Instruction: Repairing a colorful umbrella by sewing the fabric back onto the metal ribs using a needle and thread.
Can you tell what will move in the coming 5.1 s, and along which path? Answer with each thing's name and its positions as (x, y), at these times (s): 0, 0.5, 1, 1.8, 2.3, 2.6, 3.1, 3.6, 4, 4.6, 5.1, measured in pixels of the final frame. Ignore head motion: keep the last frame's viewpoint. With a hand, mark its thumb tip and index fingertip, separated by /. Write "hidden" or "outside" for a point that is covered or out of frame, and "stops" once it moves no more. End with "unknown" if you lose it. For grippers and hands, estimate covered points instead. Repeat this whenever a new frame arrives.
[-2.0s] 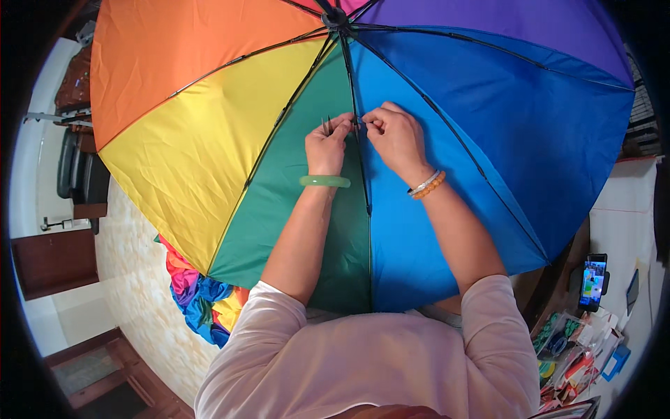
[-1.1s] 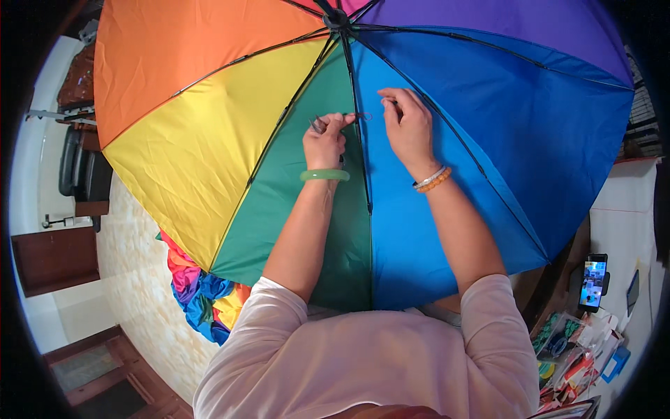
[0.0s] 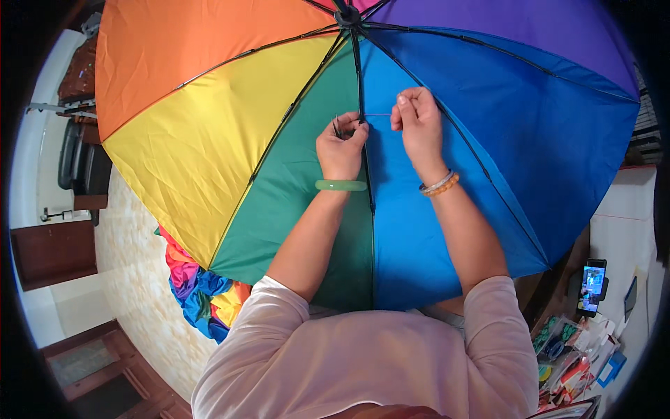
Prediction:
rainbow umbrella: (360, 103) (360, 104) (360, 105) (360, 104) (361, 105) (361, 105) (363, 95) (363, 85) (366, 87) stops
small dark thread snips: (338, 129) (337, 130) (337, 129) (336, 126) (337, 127) (333, 127) (337, 116) (353, 116) (349, 111) (350, 106) (341, 110)
sewing needle with thread: (385, 114) (380, 109) (370, 120) (371, 122) (371, 122) (366, 120) (367, 117) (362, 107) (362, 113) (371, 114) (370, 111)
left hand: (366, 125)/(358, 117) (362, 125)/(358, 120) (364, 126)/(358, 120) (363, 125)/(357, 118) (363, 125)/(359, 118) (357, 123)/(358, 120) (352, 111)/(354, 115) (372, 125)/(362, 123) (362, 111)/(360, 109) stops
right hand: (399, 103)/(398, 100) (398, 104)/(395, 94) (384, 125)/(377, 120) (381, 133)/(375, 122) (381, 130)/(374, 120) (379, 126)/(372, 117) (370, 114)/(365, 109) (366, 90)/(365, 92) (372, 112)/(367, 113) (381, 115)/(379, 111) (381, 119)/(379, 117)

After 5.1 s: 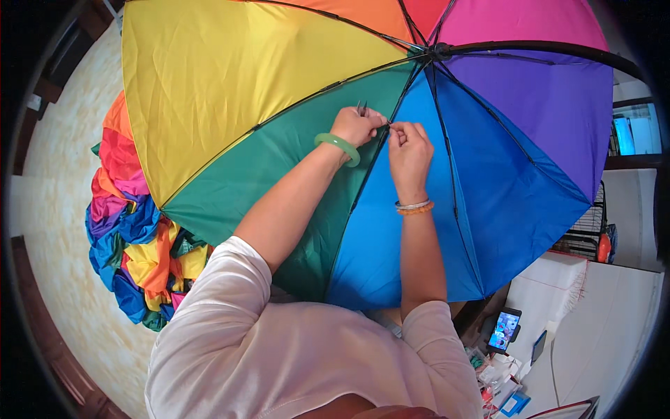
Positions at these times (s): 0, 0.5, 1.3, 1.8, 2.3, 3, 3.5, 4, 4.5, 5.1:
rainbow umbrella: (400, 105) (398, 103) (395, 106) (395, 104) (395, 105) (401, 102) (399, 105) (402, 99) (442, 115) (442, 115)
small dark thread snips: (362, 110) (363, 110) (367, 113) (362, 117) (366, 124) (375, 125) (378, 122) hidden hidden (384, 218)
sewing needle with thread: (388, 125) (388, 121) (387, 116) (390, 114) (389, 115) (395, 111) (397, 102) (389, 88) (404, 135) (424, 233)
left hand: (379, 120)/(381, 125) (383, 122)/(382, 126) (382, 122)/(381, 124) (382, 122)/(383, 124) (378, 124)/(378, 125) (381, 131)/(377, 130) (384, 125)/(383, 123) (376, 132)/(378, 120) (365, 125)/(366, 119) (406, 233)/(408, 226)
right hand: (395, 135)/(395, 133) (394, 125)/(393, 118) (395, 118)/(390, 114) (401, 118)/(397, 114) (394, 112)/(397, 114) (400, 109)/(401, 109) (403, 95)/(403, 95) (395, 82)/(392, 85) (376, 93)/(372, 92) (440, 252)/(442, 252)

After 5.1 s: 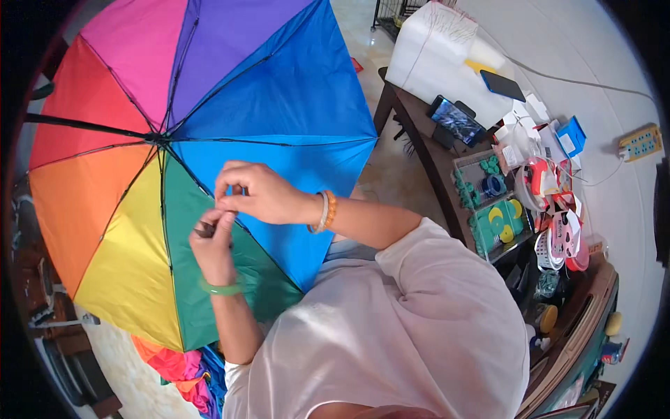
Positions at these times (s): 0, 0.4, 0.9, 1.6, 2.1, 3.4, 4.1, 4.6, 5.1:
small dark thread snips: (207, 228) (253, 283) (270, 310) (231, 314) (269, 310) (215, 318) (267, 313) (273, 316) (276, 313)
sewing needle with thread: (220, 207) (268, 259) (278, 284) (282, 287) (284, 291) (290, 302) (283, 295) stops
left hand: (227, 216)/(227, 211) (272, 267)/(267, 266) (289, 295)/(288, 297) (245, 293)/(241, 289) (288, 296)/(285, 294) (219, 312)/(211, 309) (284, 301)/(284, 299) (292, 303)/(288, 301) (295, 302)/(292, 299)
right hand: (224, 205)/(225, 204) (275, 260)/(275, 260) (286, 283)/(288, 282) (289, 288)/(291, 287) (291, 291)/(291, 289) (296, 301)/(297, 301) (291, 294)/(291, 293) stops

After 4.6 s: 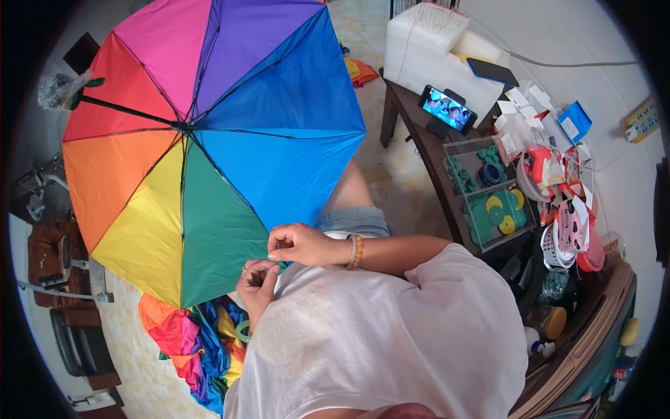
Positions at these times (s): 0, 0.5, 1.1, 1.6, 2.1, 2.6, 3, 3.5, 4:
small dark thread snips: (256, 279) (260, 277) (254, 278) (254, 279) (254, 281) (257, 272) (259, 256) (256, 252) (257, 242)
sewing needle with thread: (270, 260) (270, 259) (269, 264) (266, 260) (267, 263) (302, 183) (430, 39) (436, 20) hidden
left hand: (276, 270)/(272, 267) (279, 270)/(276, 266) (270, 272)/(268, 267) (245, 274)/(244, 267) (270, 270)/(268, 271) (269, 265)/(268, 264) (271, 251)/(272, 251) (270, 246)/(271, 248) (271, 236)/(272, 238)
right hand: (274, 258)/(275, 257) (275, 257)/(275, 256) (274, 264)/(275, 266) (271, 260)/(271, 260) (272, 259)/(272, 257) (302, 184)/(304, 182) (435, 45)/(432, 43) (439, 23)/(441, 25) (440, 33)/(442, 35)

